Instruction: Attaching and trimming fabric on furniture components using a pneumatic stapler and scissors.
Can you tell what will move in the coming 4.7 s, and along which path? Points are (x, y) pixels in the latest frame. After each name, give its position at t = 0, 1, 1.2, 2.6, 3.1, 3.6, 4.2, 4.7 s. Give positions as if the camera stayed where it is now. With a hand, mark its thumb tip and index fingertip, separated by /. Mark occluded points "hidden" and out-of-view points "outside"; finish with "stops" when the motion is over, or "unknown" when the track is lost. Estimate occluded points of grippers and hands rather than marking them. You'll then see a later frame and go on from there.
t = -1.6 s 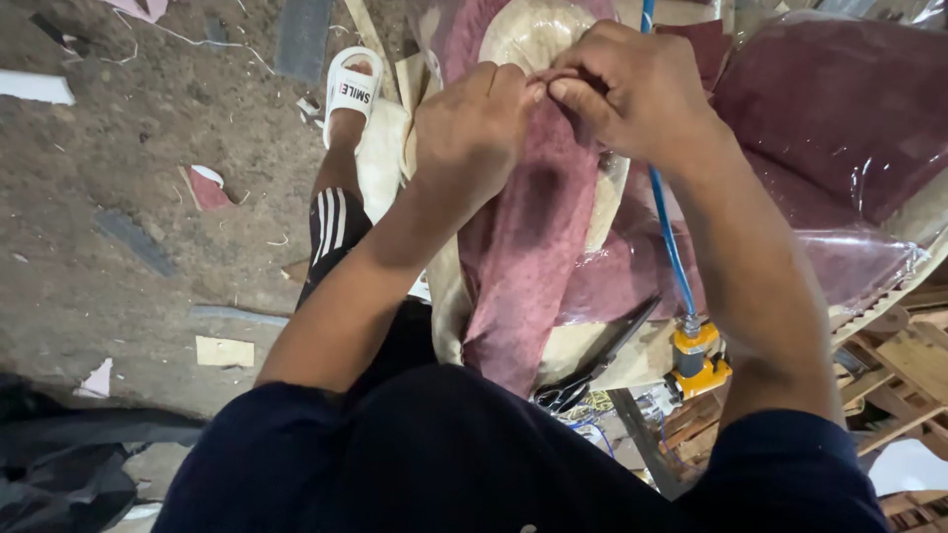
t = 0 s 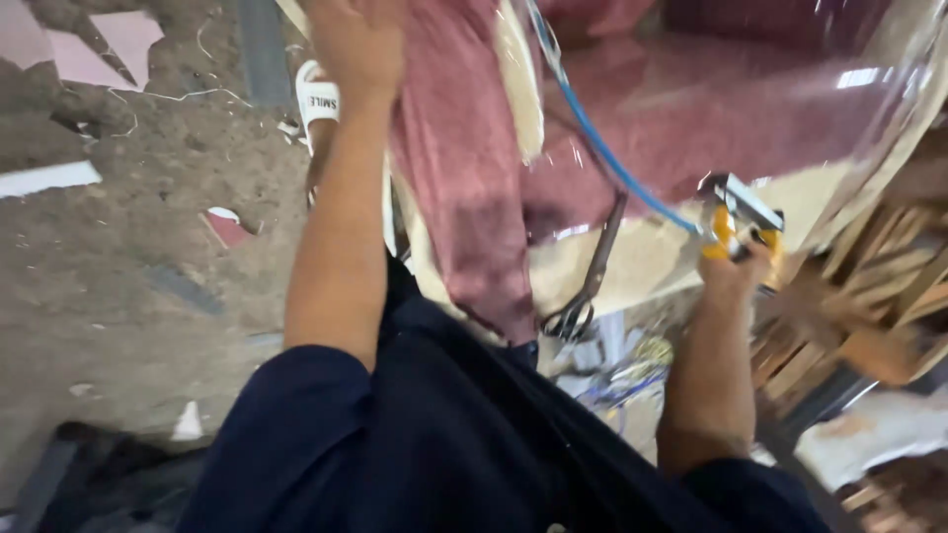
pink velvet fabric panel: hidden (424, 177) (422, 185) hidden hidden (449, 226) (507, 243) (526, 253)
yellow pneumatic stapler: (741, 225) (617, 60) (634, 64) (435, 71) (439, 85) (620, 225) (617, 357) (665, 291)
right hand: (759, 231)/(762, 211) (601, 103)/(592, 46) (632, 138)/(611, 34) (416, 109)/(411, 69) (432, 127)/(421, 93) (605, 250)/(625, 193) (589, 358)/(597, 350) (668, 321)/(674, 313)

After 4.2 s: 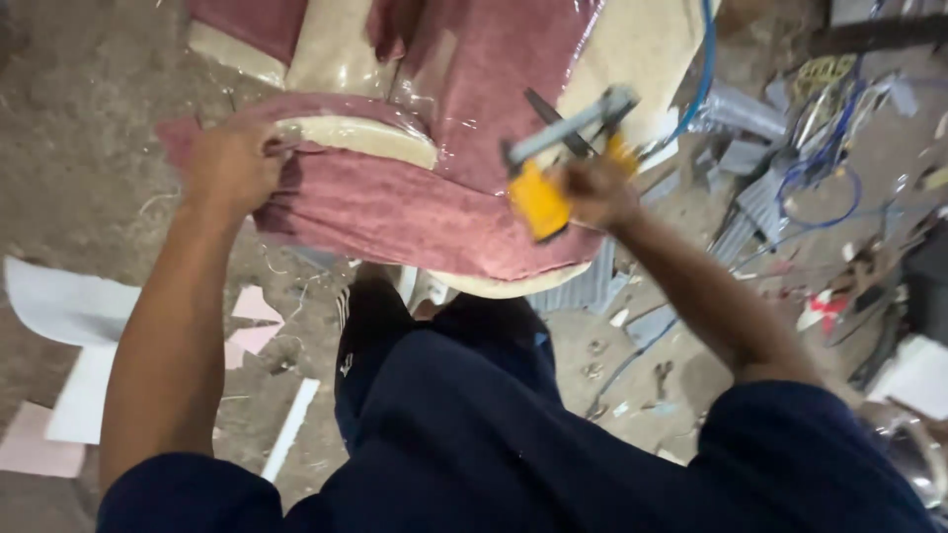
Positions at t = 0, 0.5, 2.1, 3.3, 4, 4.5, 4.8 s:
pink velvet fabric panel: (400, 210) (422, 197) (374, 151) (359, 178) (336, 167) (362, 195) (345, 198)
yellow pneumatic stapler: (567, 170) (587, 57) hidden outside stops
large black-handled scissors: (560, 126) (560, 126) (373, 110) (421, 103) (471, 139) stops
left hand: (282, 159)/(280, 145) (252, 139)/(243, 126) (234, 61)/(239, 60) outside (170, 126)/(137, 109) (180, 113)/(180, 114) (159, 124)/(143, 112)
right hand: (559, 196)/(555, 184) (617, 71)/(615, 59) (392, 129)/(392, 85) (418, 134)/(427, 106) (354, 133)/(351, 117) (215, 94)/(219, 94) (218, 86)/(219, 87)

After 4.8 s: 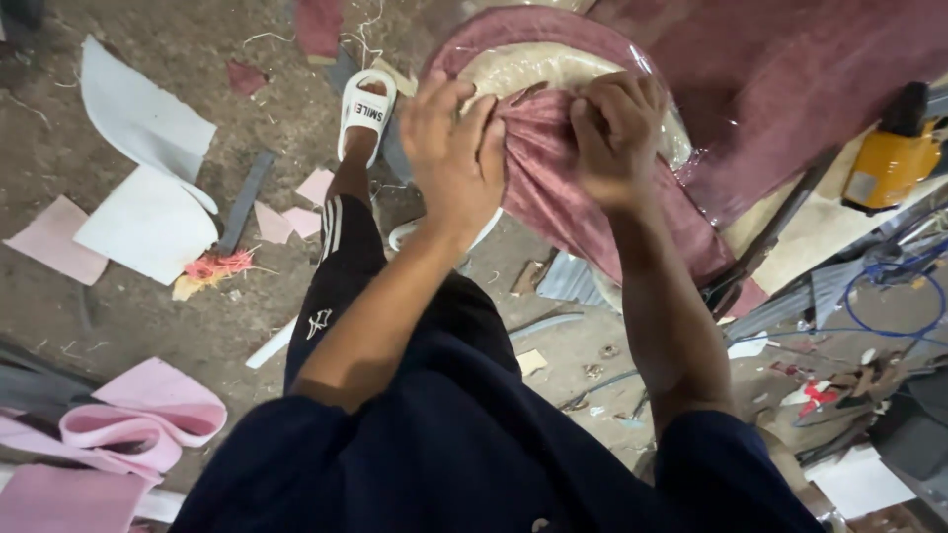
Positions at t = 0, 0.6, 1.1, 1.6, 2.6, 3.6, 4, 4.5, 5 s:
pink velvet fabric panel: (578, 207) (596, 217) (592, 217) (592, 216) (595, 226) (593, 221) (604, 220) (558, 203) (614, 229)
yellow pneumatic stapler: (896, 155) (896, 155) (896, 155) (896, 155) (896, 155) (877, 231) (871, 253) (665, 189) (604, 146)
left hand: (499, 116)/(491, 95) (515, 107)/(516, 106) (521, 97)/(536, 78) (525, 105)/(524, 95) (547, 120)/(532, 103) (560, 120)/(541, 111) (558, 112)/(543, 97) (559, 123)/(547, 98) (558, 104)/(544, 98)
right hand: (581, 100)/(581, 100) (545, 101)/(548, 94) (546, 103)/(551, 95) (562, 105)/(577, 78) (581, 116)/(581, 119) unknown

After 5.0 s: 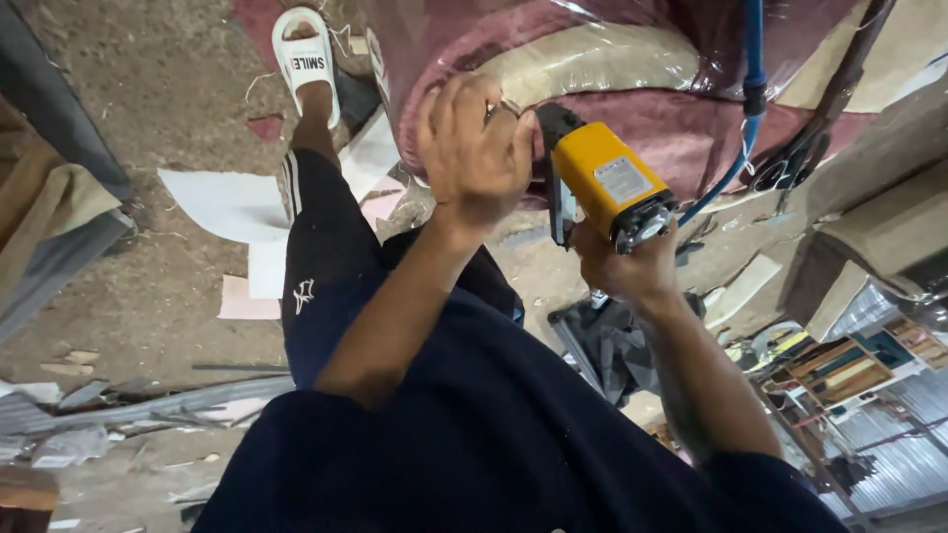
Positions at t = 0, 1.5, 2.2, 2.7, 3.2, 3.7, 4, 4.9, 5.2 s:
pink velvet fabric panel: (674, 141) (666, 118) (663, 108) (663, 108) (663, 108) (663, 108) (663, 108) (731, 103) (737, 113)
yellow pneumatic stapler: (600, 181) (563, 196) (541, 235) (522, 252) (887, 315) hidden hidden hidden hidden
large black-handled scissors: (832, 101) (832, 101) (832, 101) (832, 101) (832, 101) (832, 101) (885, 104) (607, 276) (604, 214)
left hand: (531, 116)/(513, 113) (502, 126)/(487, 133) (484, 147)/(480, 126) (473, 156)/(483, 128) (532, 211)/(535, 173) (657, 207)/(707, 174) (707, 194)/(752, 159) (688, 162)/(692, 145) (699, 193)/(712, 177)
right hand: (589, 224)/(585, 204) (572, 229)/(572, 204) (567, 237)/(565, 214) (563, 250)/(557, 208) (773, 263)/(804, 209) (946, 128)/outside (880, 156)/(917, 141) (646, 357)/(622, 331) (632, 305)/(613, 277)

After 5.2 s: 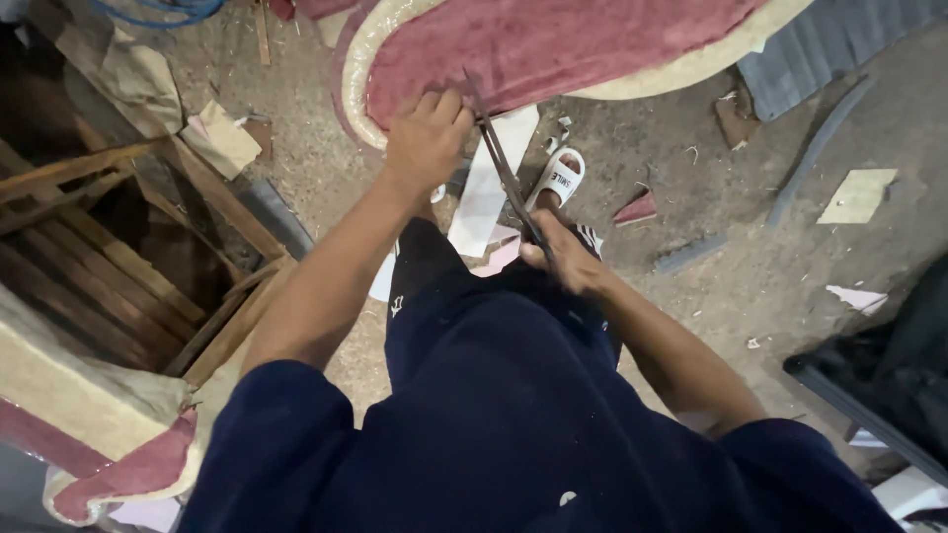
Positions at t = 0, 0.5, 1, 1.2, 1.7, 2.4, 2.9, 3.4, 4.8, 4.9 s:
pink velvet fabric panel: (555, 41) (556, 45) (554, 53) (563, 46) (553, 47) (561, 55) (575, 51) outside outside outside
large black-handled scissors: (511, 185) (515, 189) (514, 189) (514, 182) (518, 187) (518, 178) (522, 181) (591, 218) outside outside
left hand: (468, 131)/(467, 114) (468, 123)/(469, 117) (470, 121)/(469, 121) (472, 121)/(470, 122) (469, 121)/(473, 105) (467, 124)/(470, 110) (463, 136)/(468, 118) (494, 169)/(464, 140) (525, 2)/(524, 22) (523, 4)/(521, 15)
right hand: (519, 251)/(524, 234) (517, 256)/(525, 242) (518, 256)/(528, 241) (520, 252)/(530, 238) (524, 264)/(538, 246) (525, 250)/(540, 236) (530, 248)/(541, 236) (608, 283)/(617, 257) (707, 12)/(690, 26) (700, 14)/(691, 18)

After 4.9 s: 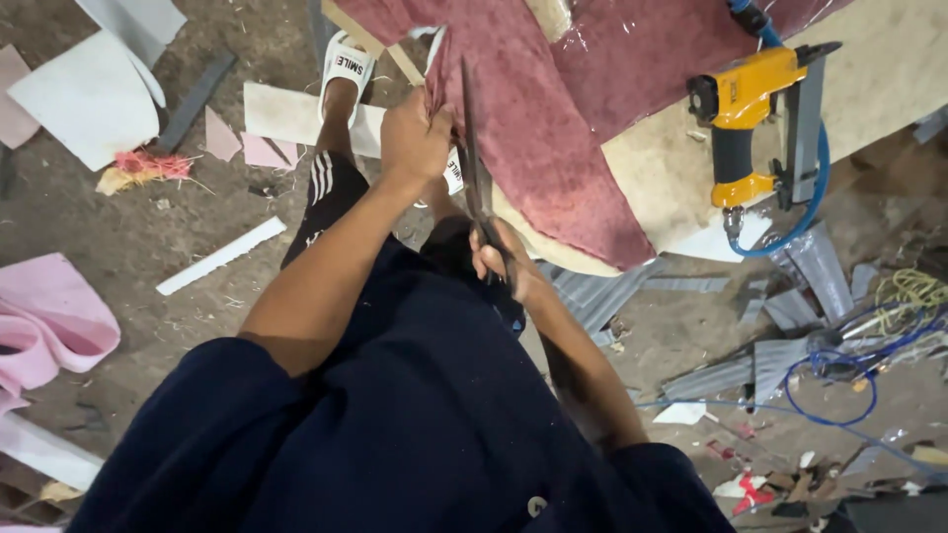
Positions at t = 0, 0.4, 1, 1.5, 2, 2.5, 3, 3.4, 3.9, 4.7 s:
pink velvet fabric panel: (533, 126) (540, 129) (543, 120) (523, 97) (505, 100) (487, 101) (496, 69) (515, 79) (590, 106) (590, 106)
large black-handled scissors: (480, 192) (481, 169) (487, 154) (490, 162) (552, 119) (493, 73) (456, 65) (432, 50) (620, 161) (727, 250)
small triangular pink fabric offcut: (441, 89) (447, 90) (453, 90) (398, 105) hidden hidden hidden hidden hidden hidden
pink fabric offcut with tan edge: hidden hidden hidden hidden (376, 23) (354, 17) (369, 24) (380, 32) outside hidden
left hand: (450, 105)/(441, 105) (457, 111)/(462, 111) (453, 115)/(460, 113) (413, 148)/(390, 80) (411, 30)/(414, 50) (389, 30)/(387, 48) (397, 52)/(378, 81) (400, 78)/(374, 99) (336, 21)/outside (612, 90)/(619, 88)
right hand: (481, 253)/(477, 244) (476, 227)/(474, 223) (481, 208)/(485, 216) (508, 215)/(495, 220) (584, 149)/(579, 159) (551, 90)/(530, 116) (500, 121)/(504, 125) (462, 108)/(462, 113) (591, 191)/(601, 186) (612, 162)/(647, 149)

